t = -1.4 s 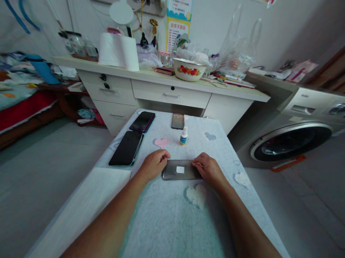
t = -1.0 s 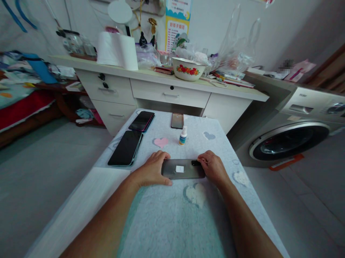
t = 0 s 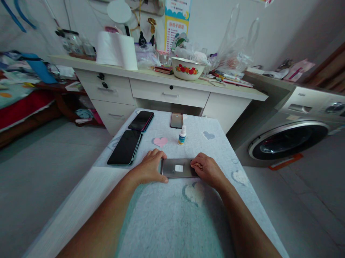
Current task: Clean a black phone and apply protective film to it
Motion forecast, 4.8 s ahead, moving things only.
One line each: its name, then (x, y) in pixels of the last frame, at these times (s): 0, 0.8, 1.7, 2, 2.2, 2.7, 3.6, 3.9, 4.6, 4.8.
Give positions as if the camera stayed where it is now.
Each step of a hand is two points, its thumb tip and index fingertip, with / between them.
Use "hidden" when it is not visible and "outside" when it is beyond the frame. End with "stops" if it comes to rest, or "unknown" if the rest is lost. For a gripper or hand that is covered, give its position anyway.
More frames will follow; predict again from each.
small cleaning wipe: (192, 166) (200, 158) (197, 159) (200, 160) (201, 162) (199, 160) (194, 166) (190, 163) (196, 159) (193, 159)
right hand: (194, 165)/(191, 167) (200, 159)/(198, 160) (199, 159)/(196, 160) (201, 160)/(199, 161) (203, 163)/(200, 163) (200, 160)/(198, 161) (196, 166)/(193, 168) (192, 163)/(190, 164) (197, 159)/(194, 160) (194, 159)/(191, 160)

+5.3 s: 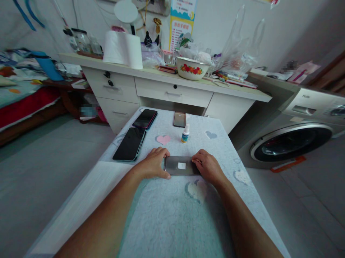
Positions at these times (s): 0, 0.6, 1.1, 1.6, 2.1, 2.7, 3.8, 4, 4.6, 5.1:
small cleaning wipe: (193, 161) (193, 160) (196, 157) (202, 158) (203, 162) (196, 162) (192, 157) (195, 157) (202, 158) (204, 163)
right hand: (195, 160)/(192, 163) (194, 160)/(191, 162) (198, 157)/(195, 158) (204, 158)/(201, 159) (205, 162)/(203, 163) (197, 162)/(195, 163) (194, 157)/(191, 159) (197, 156)/(194, 158) (204, 158)/(201, 159) (205, 164)/(203, 165)

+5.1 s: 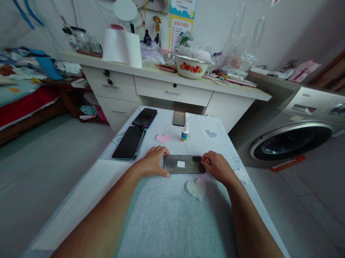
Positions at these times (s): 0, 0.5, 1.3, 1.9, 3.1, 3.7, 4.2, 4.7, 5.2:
small cleaning wipe: (203, 161) (201, 162) (193, 159) (195, 158) (198, 160) stops
right hand: (204, 162)/(202, 164) (203, 162)/(200, 164) (195, 159)/(192, 160) (198, 158)/(195, 160) (202, 161)/(199, 161) (201, 161)/(198, 160) (200, 159)/(200, 160) (200, 157)/(199, 158) (204, 162)/(199, 161)

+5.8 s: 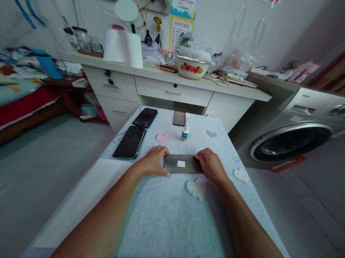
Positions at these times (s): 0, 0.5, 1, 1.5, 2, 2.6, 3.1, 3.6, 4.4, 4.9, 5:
small cleaning wipe: (197, 157) (190, 156) (187, 159) (189, 161) (190, 155) (198, 155) (194, 155) (202, 157) (204, 168) (200, 162) (199, 162)
right hand: (200, 157)/(197, 158) (192, 155)/(189, 158) (190, 159)/(186, 162) (193, 161)/(189, 163) (192, 154)/(189, 156) (200, 154)/(197, 157) (197, 154)/(193, 156) (204, 156)/(201, 157) (205, 168)/(203, 169) (205, 162)/(200, 163) (204, 162)/(199, 163)

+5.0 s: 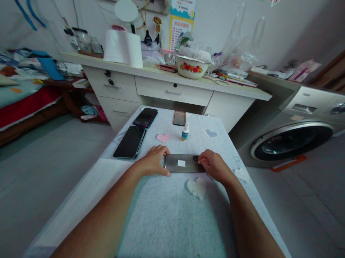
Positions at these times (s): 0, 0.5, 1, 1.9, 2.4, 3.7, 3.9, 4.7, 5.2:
small cleaning wipe: (199, 161) (192, 160) (190, 155) (199, 154) (190, 155) (193, 155) (198, 154) (191, 155) (200, 155)
right hand: (204, 161)/(199, 163) (195, 160)/(192, 163) (193, 155)/(189, 156) (201, 153)/(198, 155) (193, 154)/(190, 156) (195, 154)/(192, 156) (200, 154)/(197, 156) (194, 155)/(190, 157) (203, 154)/(200, 156)

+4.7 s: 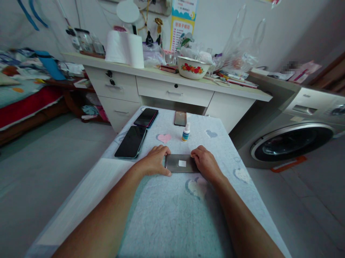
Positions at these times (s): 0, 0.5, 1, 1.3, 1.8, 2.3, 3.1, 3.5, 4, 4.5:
small cleaning wipe: (192, 156) (201, 156) (203, 158) (204, 162) (198, 162) (202, 161) (193, 158) (200, 156) (198, 154) (189, 153)
right hand: (194, 155)/(191, 157) (203, 155)/(200, 156) (205, 158)/(202, 159) (206, 162)/(204, 163) (203, 162)/(198, 163) (206, 161)/(201, 161) (197, 158)/(193, 159) (203, 156)/(199, 157) (201, 155)/(197, 156) (190, 153)/(188, 155)

